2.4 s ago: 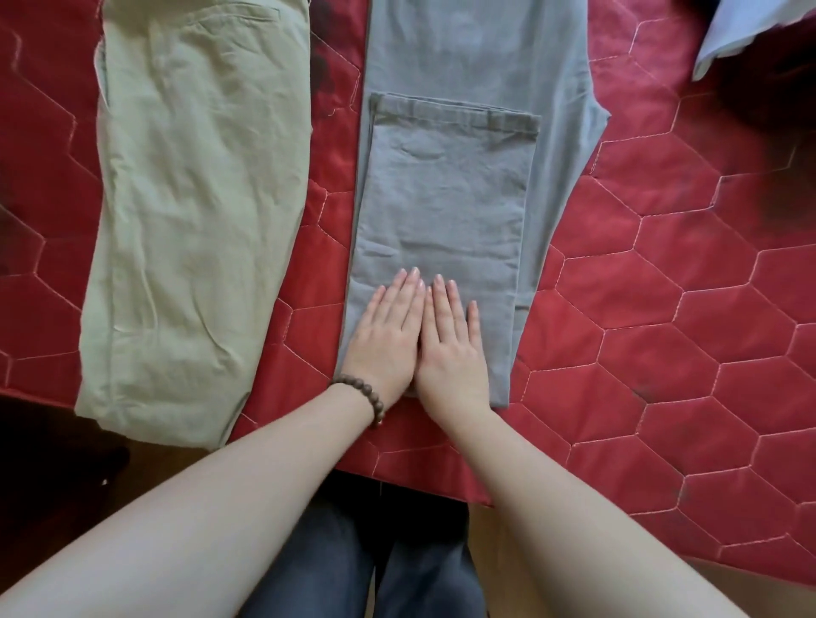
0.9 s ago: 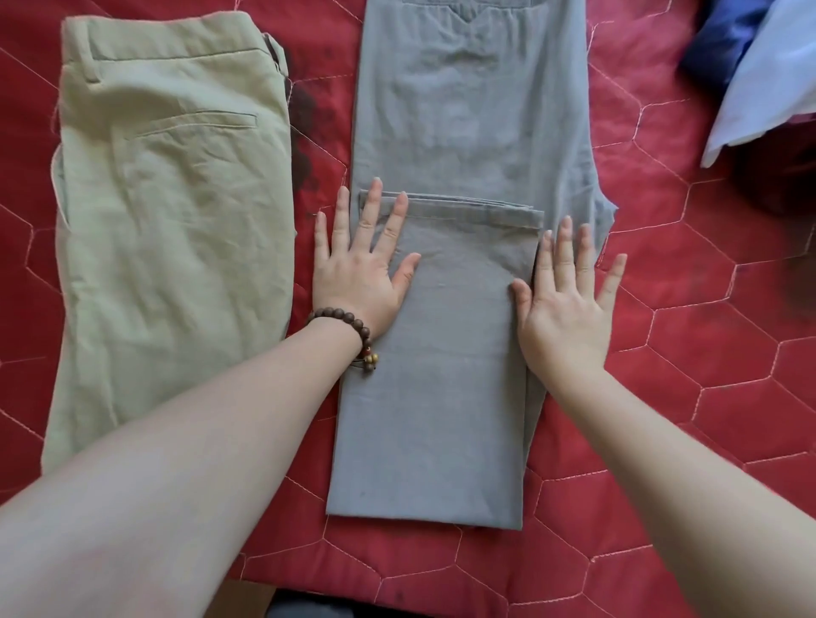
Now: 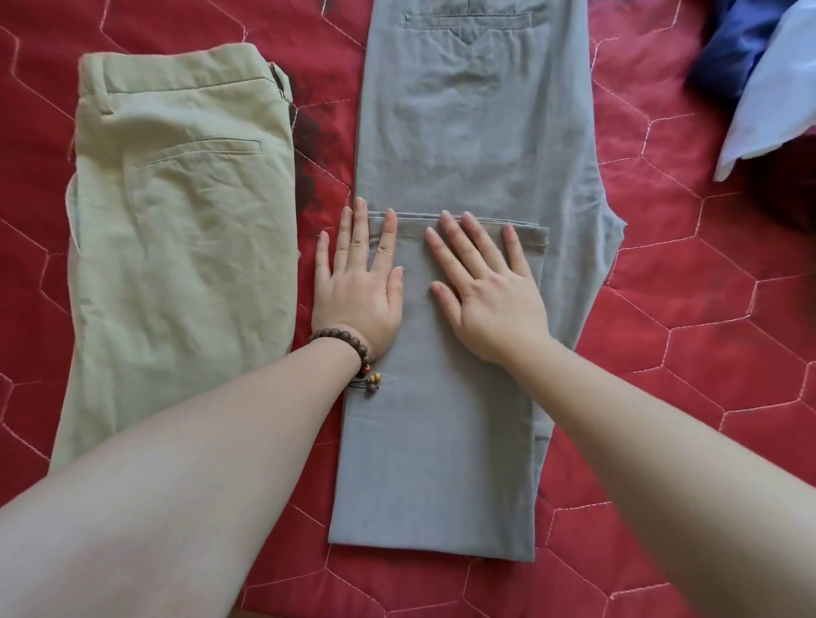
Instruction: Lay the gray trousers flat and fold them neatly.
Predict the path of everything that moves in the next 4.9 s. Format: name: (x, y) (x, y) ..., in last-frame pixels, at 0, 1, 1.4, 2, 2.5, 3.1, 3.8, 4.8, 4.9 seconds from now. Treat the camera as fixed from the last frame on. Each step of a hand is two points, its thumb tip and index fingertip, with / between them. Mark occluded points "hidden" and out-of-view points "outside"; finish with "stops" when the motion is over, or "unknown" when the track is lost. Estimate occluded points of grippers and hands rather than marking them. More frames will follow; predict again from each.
gray trousers: (465, 242) (468, 263) (464, 274) (457, 292) (475, 222) (472, 233) (468, 256) (467, 250) (467, 249)
left hand: (396, 267)/(384, 213) (364, 283)/(426, 261) unknown
right hand: (438, 280)/(439, 230) (570, 327)/(485, 311) unknown

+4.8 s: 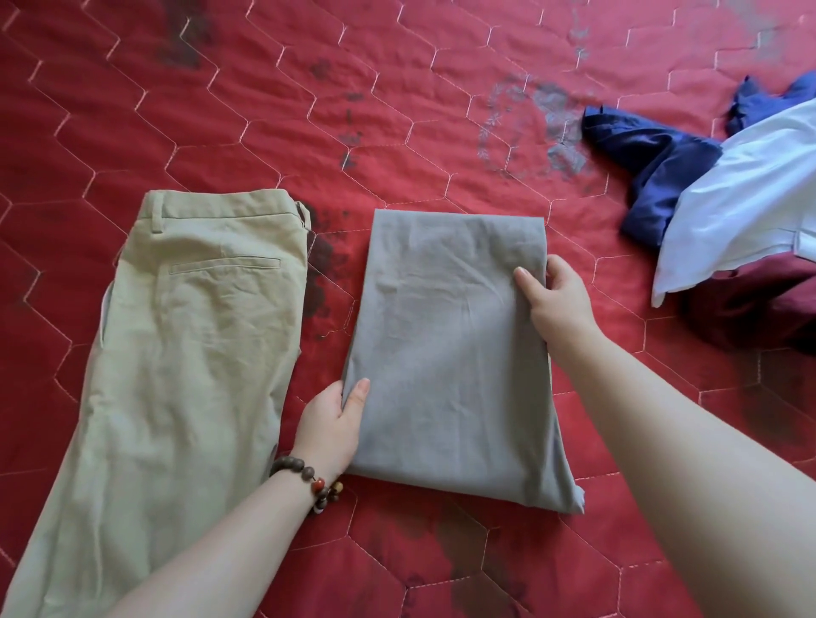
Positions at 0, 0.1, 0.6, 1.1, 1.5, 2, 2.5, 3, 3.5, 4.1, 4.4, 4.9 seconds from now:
gray trousers: (453, 354) (453, 353) (450, 355) (453, 374) (454, 365) (457, 364) (457, 358) (460, 358) (457, 362) (461, 357) stops
left hand: (363, 375)/(356, 400) (364, 373)/(349, 405) (389, 316)/(385, 326) (396, 247)/(383, 267) (396, 249)/(386, 269) (378, 232)/(390, 273) (358, 383)/(376, 428) (343, 426)/(330, 415) (446, 514)/(421, 420) (433, 485)/(421, 420) (414, 446)/(418, 409) (438, 330)/(434, 276)
right hand: (518, 273)/(517, 274) (512, 270)/(514, 272) (522, 250)/(525, 261) (530, 259)/(528, 265) (530, 266)/(531, 277) (525, 258)/(546, 295) (537, 456)/(533, 473) (609, 486)/(599, 511) (576, 513)/(578, 529) (483, 455)/(490, 403) (507, 443)/(507, 397) (489, 335)/(506, 295)

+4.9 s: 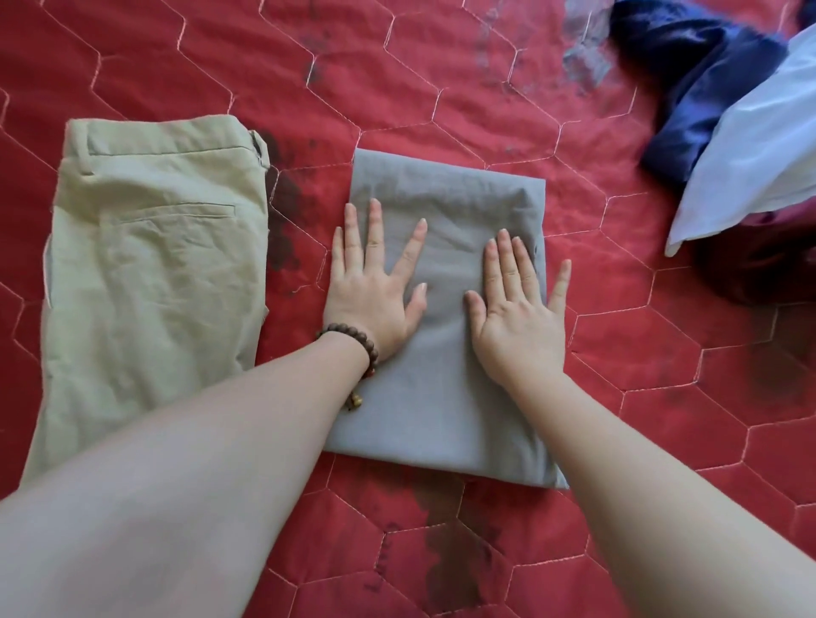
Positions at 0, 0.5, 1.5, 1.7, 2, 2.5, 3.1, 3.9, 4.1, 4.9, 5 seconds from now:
gray trousers: (444, 319) (444, 319) (440, 430) (438, 458) (442, 478) (511, 566) outside outside outside outside outside
left hand: (420, 284)/(416, 222) (415, 284)/(392, 219) (400, 431)/(389, 372) (373, 458)/(359, 400) (348, 432)/(340, 374) (384, 475)/(394, 401) outside outside outside outside outside
right hand: (476, 289)/(498, 243) (443, 214)/(444, 168) (544, 448)/(591, 433) (518, 524)/(568, 514) (528, 468)/(589, 416) (635, 539)/(649, 485) outside outside outside outside outside

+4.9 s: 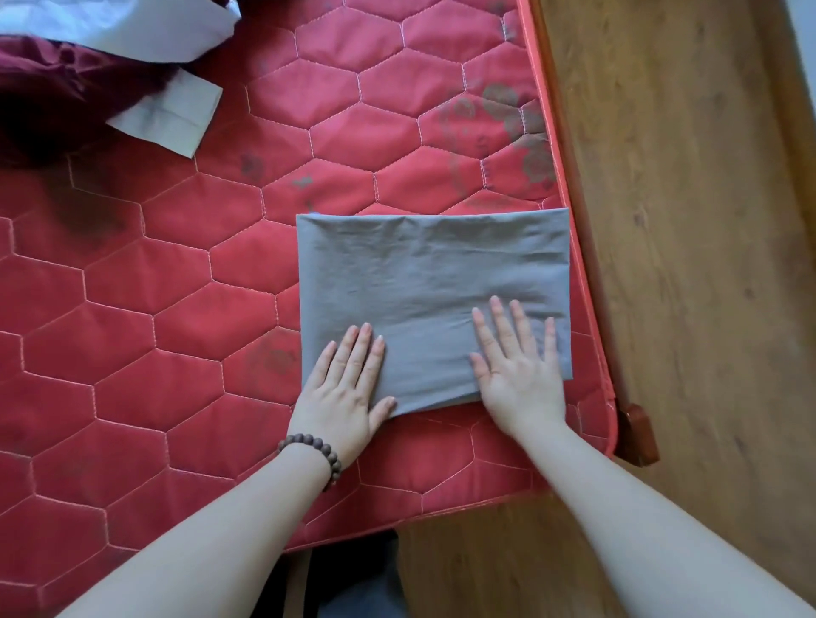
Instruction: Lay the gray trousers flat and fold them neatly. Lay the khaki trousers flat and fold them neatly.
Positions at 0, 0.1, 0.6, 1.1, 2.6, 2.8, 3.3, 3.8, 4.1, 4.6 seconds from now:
left hand: (390, 395)/(371, 342) (393, 395)/(374, 342) (298, 354)/(258, 288) unknown
right hand: (473, 355)/(479, 314) (517, 347)/(526, 308) (514, 341)/(528, 288) outside outside outside outside unknown

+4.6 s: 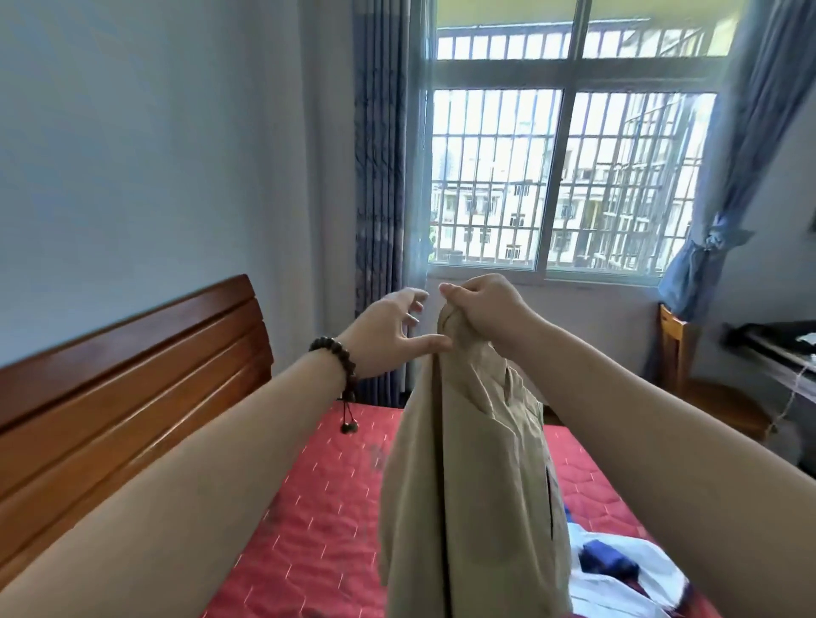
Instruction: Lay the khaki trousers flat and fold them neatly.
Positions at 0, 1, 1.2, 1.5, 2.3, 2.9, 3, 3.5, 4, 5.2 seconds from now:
khaki trousers: (474, 491) (408, 482) (435, 474) (445, 485) (391, 452) (385, 459) (386, 456) (369, 378) (367, 389) (353, 386)
left hand: (454, 349)/(430, 298) (389, 322)/(389, 322) (337, 376)/(351, 385) (314, 316)/(339, 317) (305, 252)/(310, 254) (276, 255)/(256, 254) (276, 256)/(250, 253) (267, 186)/(239, 178) (266, 226)/(279, 214) (393, 243)/(400, 227)
right hand: (439, 283)/(447, 312) (469, 264)/(471, 284) (499, 254)/(484, 259) (558, 280)/(565, 288) (585, 283)/(571, 264) (612, 237)/(586, 227) (614, 247)/(583, 241) (602, 218)/(608, 226) (624, 178)/(627, 185) (453, 237)/(457, 204)

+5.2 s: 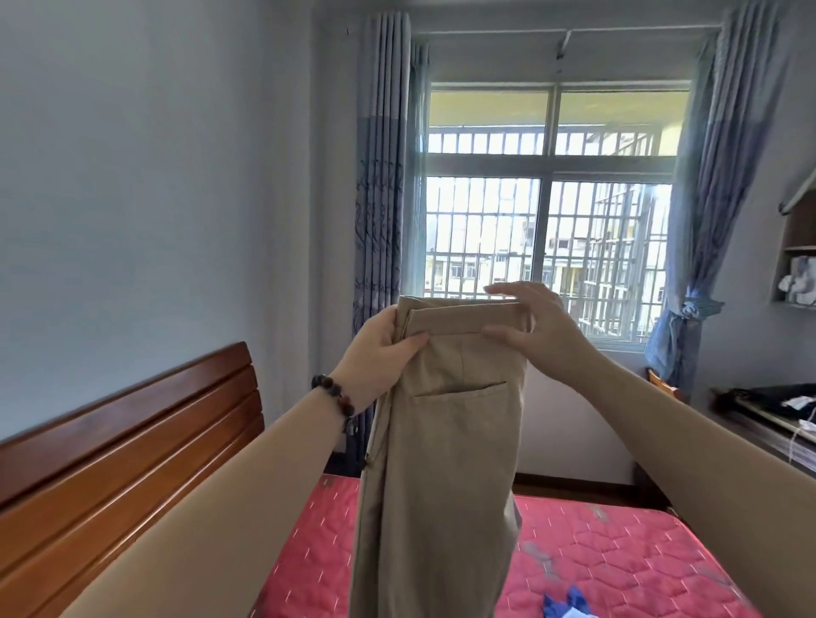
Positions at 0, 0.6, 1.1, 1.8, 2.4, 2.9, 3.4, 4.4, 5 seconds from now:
khaki trousers: (444, 484) (441, 491) (438, 495) (447, 484) (449, 466) (419, 477) (370, 502) hidden hidden
left hand: (427, 332)/(433, 318) (431, 349)/(430, 332) (433, 348)/(413, 348) (424, 329)/(425, 337) (408, 318)/(405, 306) (362, 263)/(362, 268) (327, 242)/(331, 247) unknown
right hand: (481, 329)/(482, 299) (421, 338)/(422, 331) (431, 317)/(434, 316) (451, 343)/(467, 333) (509, 320)/(526, 278) (489, 446)/(488, 428) (536, 477)/(487, 500) outside outside

